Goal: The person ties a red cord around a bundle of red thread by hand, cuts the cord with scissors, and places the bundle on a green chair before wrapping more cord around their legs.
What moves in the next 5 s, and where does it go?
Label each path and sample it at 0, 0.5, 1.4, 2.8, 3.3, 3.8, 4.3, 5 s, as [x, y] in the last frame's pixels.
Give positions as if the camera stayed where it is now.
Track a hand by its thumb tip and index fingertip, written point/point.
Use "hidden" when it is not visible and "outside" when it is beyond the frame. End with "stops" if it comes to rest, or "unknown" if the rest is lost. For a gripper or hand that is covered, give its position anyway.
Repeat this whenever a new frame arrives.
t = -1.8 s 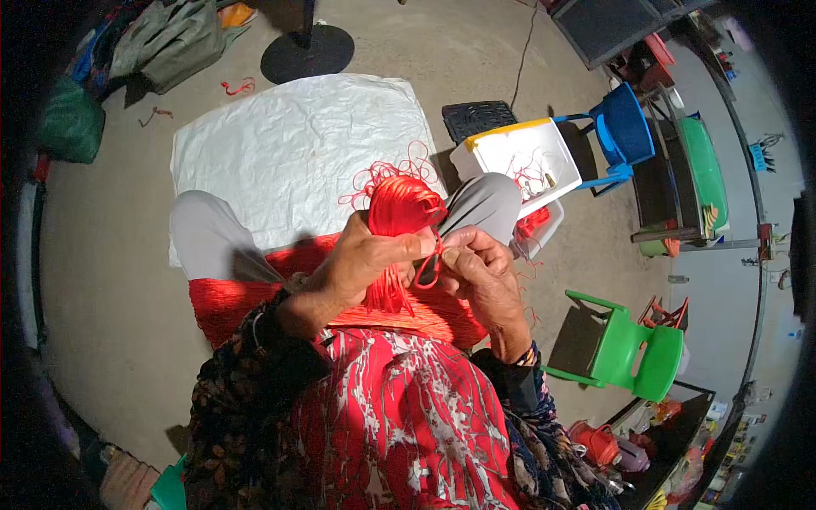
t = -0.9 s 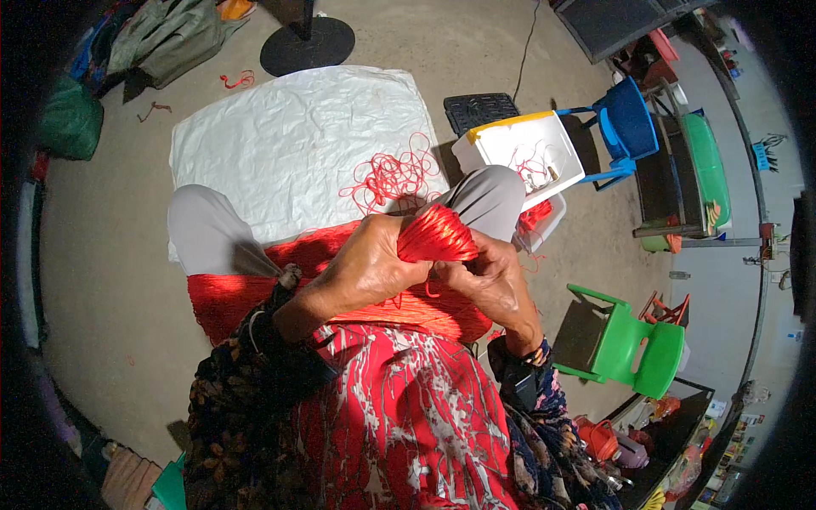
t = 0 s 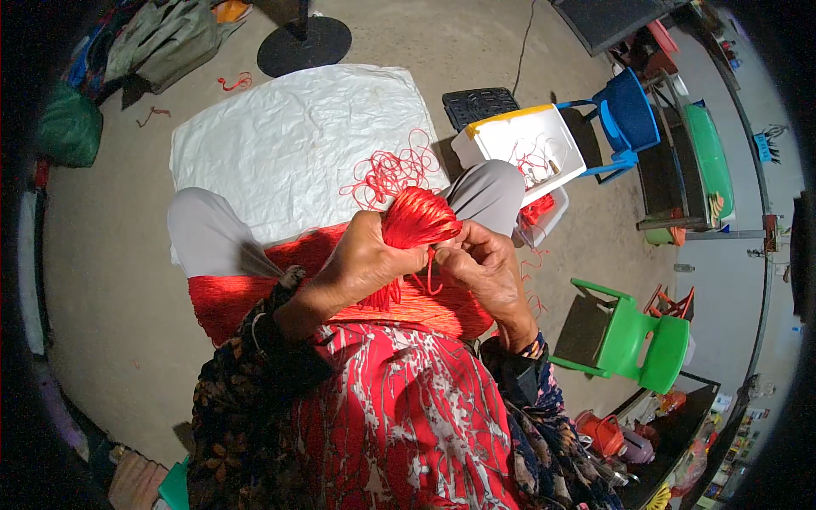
small coiled bundle of red thread: [408, 233] [409, 233] [399, 229] [404, 231] [399, 226] [407, 225] [398, 226] [393, 227]
left hand: [432, 254]/[431, 246] [431, 254]/[427, 247] [422, 254]/[421, 245] [420, 254]/[422, 253] [417, 250]/[420, 238] [423, 254]/[426, 249] [423, 255]/[425, 239] [422, 240]/[425, 234]

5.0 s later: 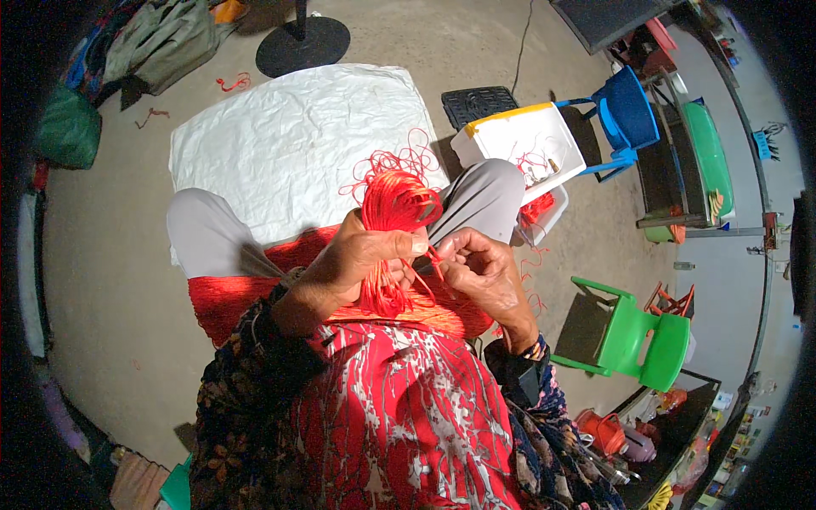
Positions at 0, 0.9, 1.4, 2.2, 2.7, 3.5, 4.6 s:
small coiled bundle of red thread: [391, 227] [390, 227] [376, 222] [394, 229] [372, 225] [332, 196] [357, 205]
left hand: [421, 240]/[424, 234] [415, 236]/[415, 234] [405, 233]/[409, 226] [425, 242]/[424, 237] [400, 219]/[397, 228] [353, 176]/[341, 193] [376, 189]/[383, 199]
right hand: [445, 264]/[443, 259] [446, 243]/[439, 241] [461, 228]/[454, 226] [460, 232]/[457, 231] [478, 238]/[476, 232] [537, 263]/[536, 259] [391, 247]/[391, 249]

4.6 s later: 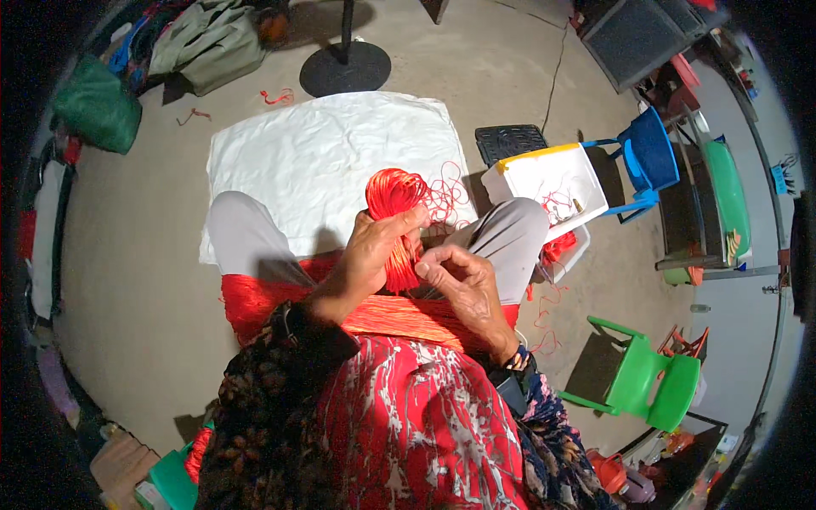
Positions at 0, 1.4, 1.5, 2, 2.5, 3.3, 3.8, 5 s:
small coiled bundle of red thread: [398, 224] [395, 247] [393, 244] [410, 235] [459, 288] [429, 253] [408, 228] [421, 318]
left hand: [417, 211]/[422, 222] [418, 243]/[410, 264] [413, 238]/[406, 258] [438, 242]/[427, 248] [440, 299]/[443, 277] [416, 284]/[410, 273] [419, 246]/[408, 254] [430, 318]/[436, 311]
right hand: [426, 266]/[425, 268] [507, 230]/[506, 228] [518, 228]/[517, 225] [512, 257]/[514, 248] [464, 211]/[468, 203] [448, 280]/[449, 268] [425, 281]/[422, 288] [454, 315]/[455, 309]

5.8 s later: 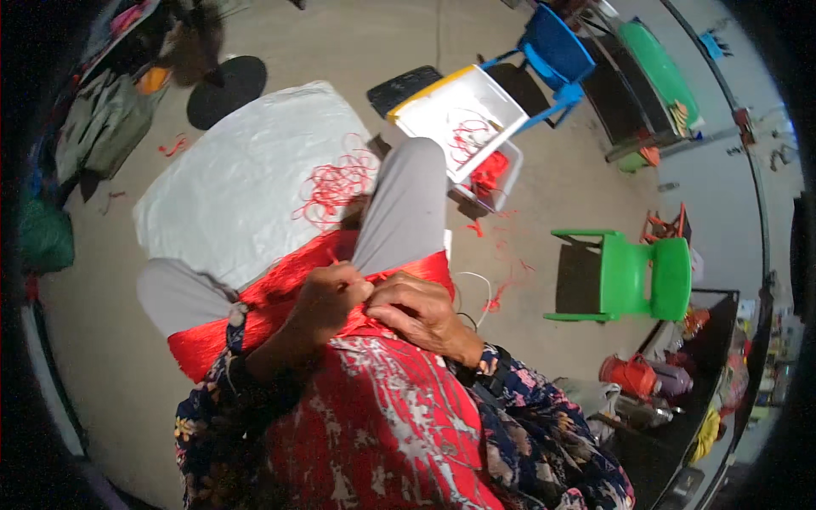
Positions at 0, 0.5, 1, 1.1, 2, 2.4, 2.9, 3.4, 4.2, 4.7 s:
small coiled bundle of red thread: [366, 321] [387, 322] [390, 318] [390, 316] [387, 311] [365, 288] [366, 277] [371, 285] [386, 275] [381, 296]
left hand: [366, 292]/[359, 297] [377, 311]/[372, 313] [378, 302]/[373, 299] [376, 296]/[374, 294] [379, 297]/[377, 290] [365, 287]/[365, 295] [365, 286]/[371, 293] [367, 280]/[376, 287] [351, 281]/[353, 286] [357, 266]/[373, 288]
right hand: [375, 316]/[378, 307] [381, 303]/[385, 299] [388, 286]/[386, 288] [390, 283]/[387, 285] [377, 271]/[376, 275] [387, 302]/[391, 296] [388, 296]/[397, 291] [392, 284]/[394, 289] [426, 276]/[427, 277] [408, 286]/[409, 286]

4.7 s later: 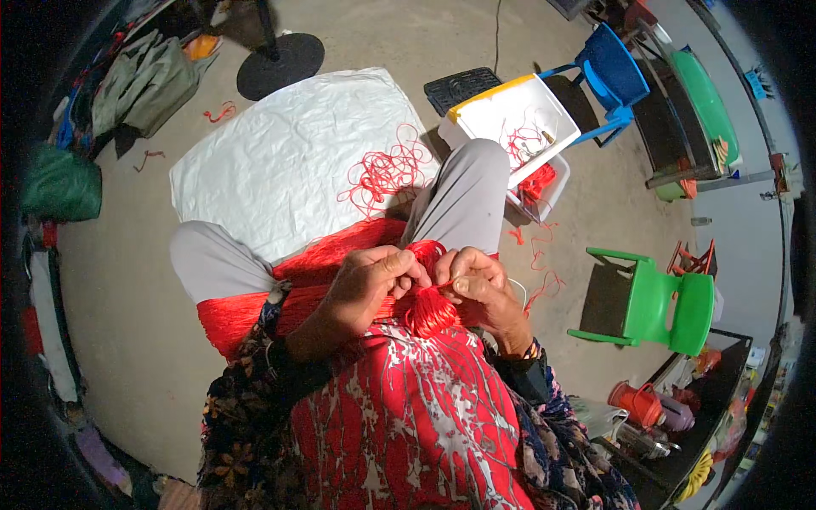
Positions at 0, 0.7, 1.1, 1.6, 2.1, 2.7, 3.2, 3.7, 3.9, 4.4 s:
small coiled bundle of red thread: [428, 291] [421, 300] [417, 298] [416, 290] [417, 293] [419, 298] [409, 285] [406, 281] [404, 278] [401, 273]
left hand: [408, 258]/[420, 281] [423, 289]/[423, 292] [420, 285]/[421, 285] [415, 289]/[412, 288] [421, 289]/[419, 289] [413, 287]/[419, 285] [410, 313]/[395, 308] [395, 291]/[388, 286] [390, 281]/[384, 279] [383, 263]/[386, 256]
right hand: [458, 284]/[458, 284] [439, 293]/[442, 293] [435, 284]/[422, 274] [430, 306]/[432, 303] [430, 278]/[422, 276] [430, 291]/[424, 288] [429, 290]/[431, 290] [441, 298]/[417, 286] [438, 303]/[410, 287] [428, 281]/[417, 270]

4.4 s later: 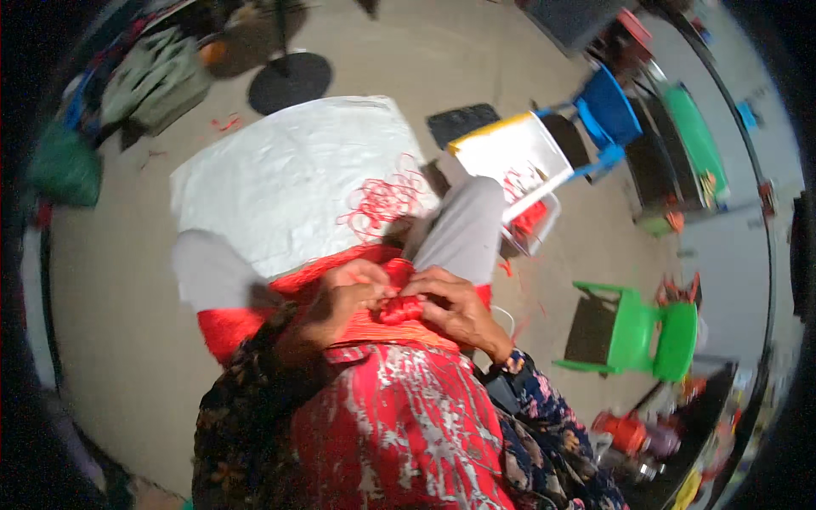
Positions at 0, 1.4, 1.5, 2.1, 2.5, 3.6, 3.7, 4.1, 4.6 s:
small coiled bundle of red thread: [398, 297] [182, 508] outside outside outside hidden hidden hidden hidden
left hand: [381, 287]/[384, 281] [184, 503]/[184, 509] outside outside outside [170, 337]/[149, 331] [173, 324]/[150, 317] [168, 348]/[157, 344] [229, 362]/[227, 359]
right hand: [423, 305]/[413, 294] [281, 194]/[279, 187] [280, 196]/[277, 191] [262, 210]/[260, 210] [275, 212]/[274, 211] [381, 198]/[377, 193] [418, 190]/[413, 186] [478, 182]/[478, 171] [490, 188]/[493, 178]

